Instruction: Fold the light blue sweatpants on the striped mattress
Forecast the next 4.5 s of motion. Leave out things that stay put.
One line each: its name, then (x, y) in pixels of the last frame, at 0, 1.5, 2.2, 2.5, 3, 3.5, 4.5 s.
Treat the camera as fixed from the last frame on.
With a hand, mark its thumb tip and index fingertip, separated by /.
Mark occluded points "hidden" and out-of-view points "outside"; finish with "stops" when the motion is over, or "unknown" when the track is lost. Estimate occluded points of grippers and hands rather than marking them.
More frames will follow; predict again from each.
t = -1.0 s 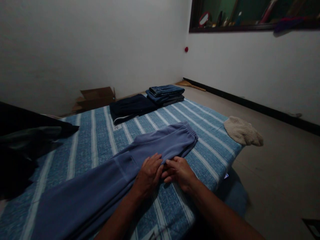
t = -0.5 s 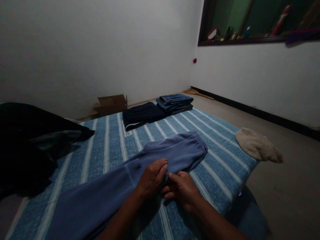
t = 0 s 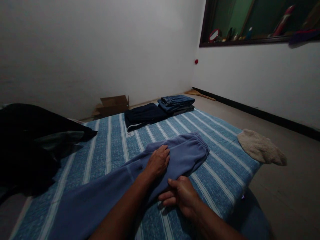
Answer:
left hand: (169, 156)/(171, 152) (172, 157)/(169, 147) (174, 158)/(167, 147) (175, 158)/(168, 146) (186, 164)/(182, 151) (192, 174)/(192, 157) (183, 146)/(186, 152)
right hand: (168, 180)/(167, 180) (176, 176)/(173, 180) (184, 166)/(181, 169) (188, 169)/(188, 171) (195, 157)/(195, 160) (195, 151)/(196, 156) (196, 148)/(195, 151)

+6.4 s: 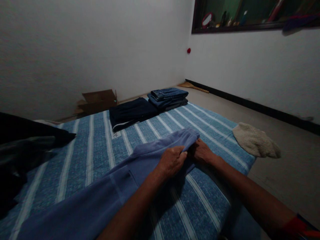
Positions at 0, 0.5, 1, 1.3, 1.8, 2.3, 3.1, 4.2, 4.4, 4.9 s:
light blue sweatpants: (122, 181) (123, 180) (123, 180) (123, 180) (123, 182) (123, 182) (122, 182) (123, 179) (124, 182) (141, 169)
left hand: (185, 153)/(188, 159) (191, 164)/(191, 161) (196, 173)/(194, 162) (197, 176)/(197, 163) (178, 173)/(178, 160) (181, 177)/(181, 162) (181, 179)/(179, 160) (173, 159)/(171, 148) (180, 151)/(183, 145) (190, 158)/(185, 144)

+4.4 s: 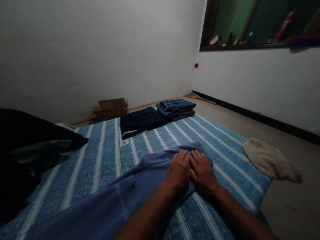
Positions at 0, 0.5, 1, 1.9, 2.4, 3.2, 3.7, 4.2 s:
light blue sweatpants: (130, 192) (148, 180) (150, 176) (151, 175) (152, 175) (154, 172) (156, 172) (158, 170)
left hand: (188, 164)/(190, 157) (199, 172)/(193, 156) (199, 173)/(193, 156) (199, 174)/(193, 155) (199, 175)/(194, 155) (207, 186)/(200, 162) (205, 180)/(199, 162) (204, 170)/(201, 161)
right hand: (189, 168)/(188, 156) (206, 144)/(202, 140) (193, 144)/(190, 144) (196, 140)/(194, 141) (194, 143)/(193, 141) (193, 141)/(192, 142) stops

